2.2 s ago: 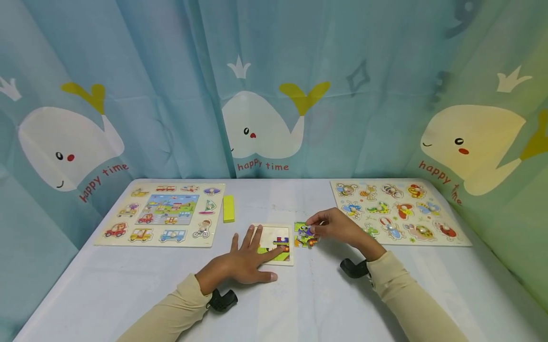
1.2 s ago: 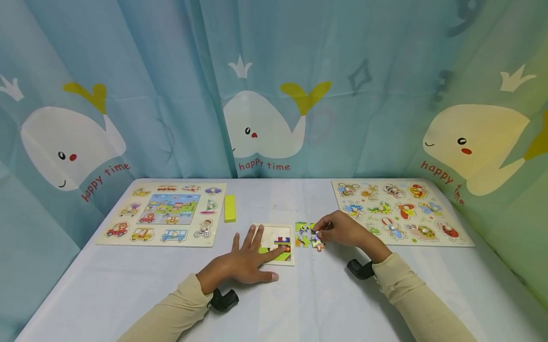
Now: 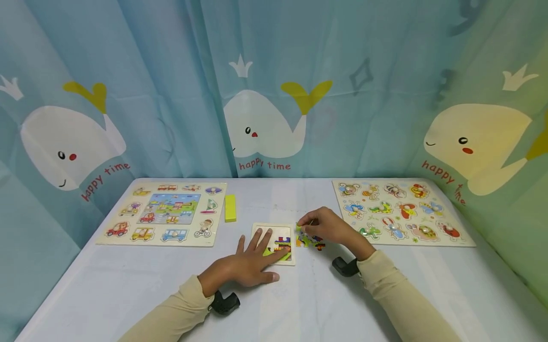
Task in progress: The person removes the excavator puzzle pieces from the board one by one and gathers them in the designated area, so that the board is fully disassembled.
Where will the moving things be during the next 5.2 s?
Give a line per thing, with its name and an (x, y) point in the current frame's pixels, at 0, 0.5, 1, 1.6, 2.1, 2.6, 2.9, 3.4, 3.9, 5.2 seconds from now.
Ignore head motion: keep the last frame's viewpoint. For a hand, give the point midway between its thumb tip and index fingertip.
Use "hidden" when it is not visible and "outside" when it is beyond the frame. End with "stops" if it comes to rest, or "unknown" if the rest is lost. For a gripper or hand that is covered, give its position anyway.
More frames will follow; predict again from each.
purple striped edge puzzle piece: (283, 241) (283, 241) (283, 241) (284, 241) (283, 242) (285, 239) (287, 238) (302, 236) (316, 237) (333, 240)
right hand: (312, 228) (298, 229) (292, 231) (290, 232) (291, 239) (292, 233) (295, 233) (311, 233) (323, 234) (341, 233)

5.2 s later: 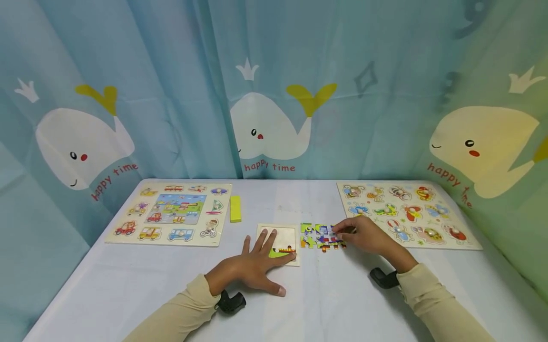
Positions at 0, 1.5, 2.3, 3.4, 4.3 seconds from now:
green and blue corner puzzle piece: hidden (264, 254) (264, 254) (263, 254) (283, 247)
right hand: (346, 234) (310, 233) (282, 242) (272, 251) (292, 238)

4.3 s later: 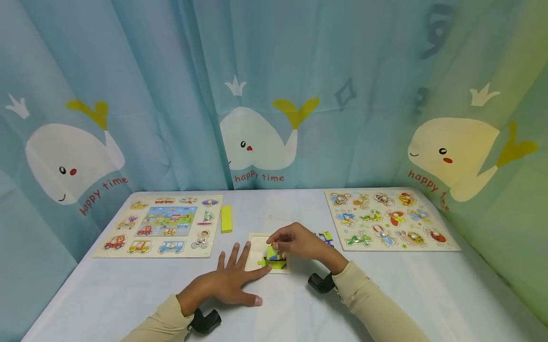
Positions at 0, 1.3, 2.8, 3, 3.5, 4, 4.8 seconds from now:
green and blue corner puzzle piece: (273, 255) (297, 263) stops
right hand: (282, 246) (307, 257) (300, 252) (293, 250) (279, 251) (275, 251) (273, 256)

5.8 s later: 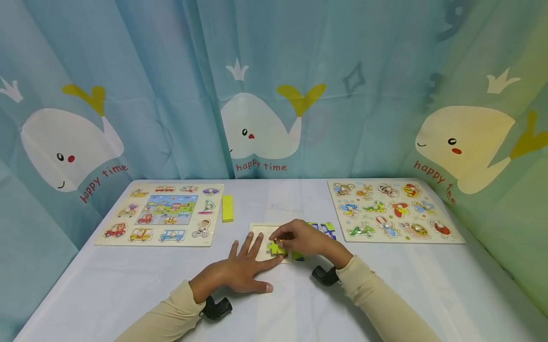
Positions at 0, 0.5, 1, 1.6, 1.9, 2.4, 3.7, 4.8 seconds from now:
lime green edge puzzle piece: (277, 249) (295, 248) (311, 254) (315, 255) stops
green and orange corner puzzle piece: (282, 254) (282, 254) (282, 254) (282, 254) (282, 254) (282, 254) (282, 249) (301, 246)
right hand: (286, 243) (303, 243) (319, 249) (322, 250) (324, 248) (316, 241) (291, 242) (309, 241)

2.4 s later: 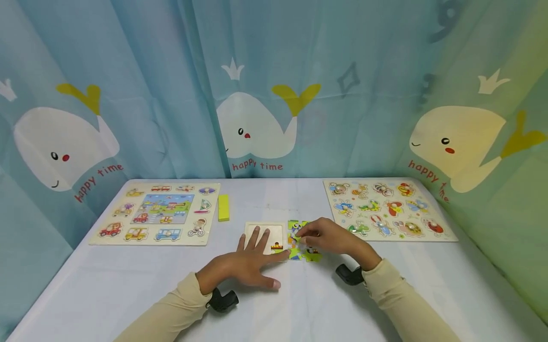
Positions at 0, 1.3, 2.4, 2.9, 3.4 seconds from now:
green and orange corner puzzle piece: (277, 249) (277, 247) (296, 244) (308, 247) hidden
right hand: (311, 240) (286, 241) (304, 240) (317, 241) unknown

